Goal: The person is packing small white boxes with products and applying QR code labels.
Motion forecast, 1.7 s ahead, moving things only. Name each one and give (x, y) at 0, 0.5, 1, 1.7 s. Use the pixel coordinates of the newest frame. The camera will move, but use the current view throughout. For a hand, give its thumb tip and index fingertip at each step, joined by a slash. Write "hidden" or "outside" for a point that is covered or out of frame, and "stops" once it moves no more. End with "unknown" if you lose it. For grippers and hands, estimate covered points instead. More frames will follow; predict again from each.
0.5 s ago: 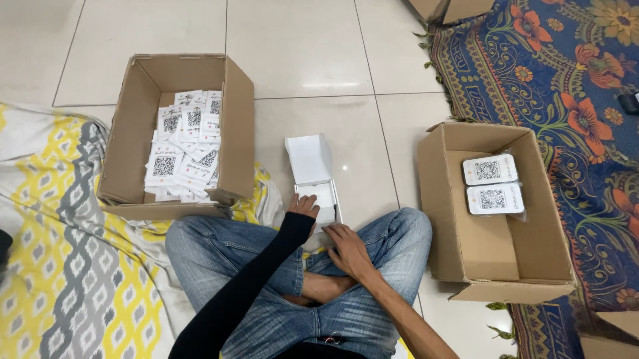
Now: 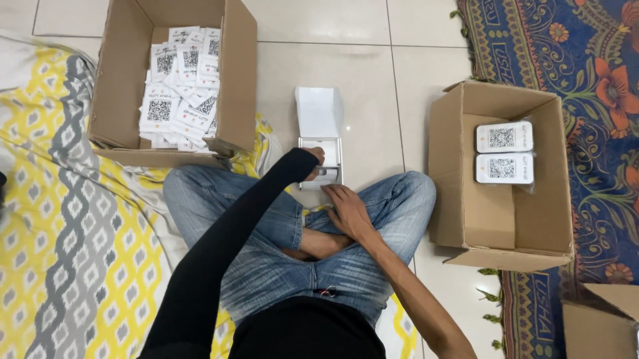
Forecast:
left hand: (317, 175)/(317, 164) (317, 163)/(323, 150) (315, 169)/(321, 155) (322, 167)/(326, 150)
right hand: (328, 210)/(323, 186) (322, 195)/(322, 176) (318, 196)/(316, 172) (333, 166)/(334, 123)

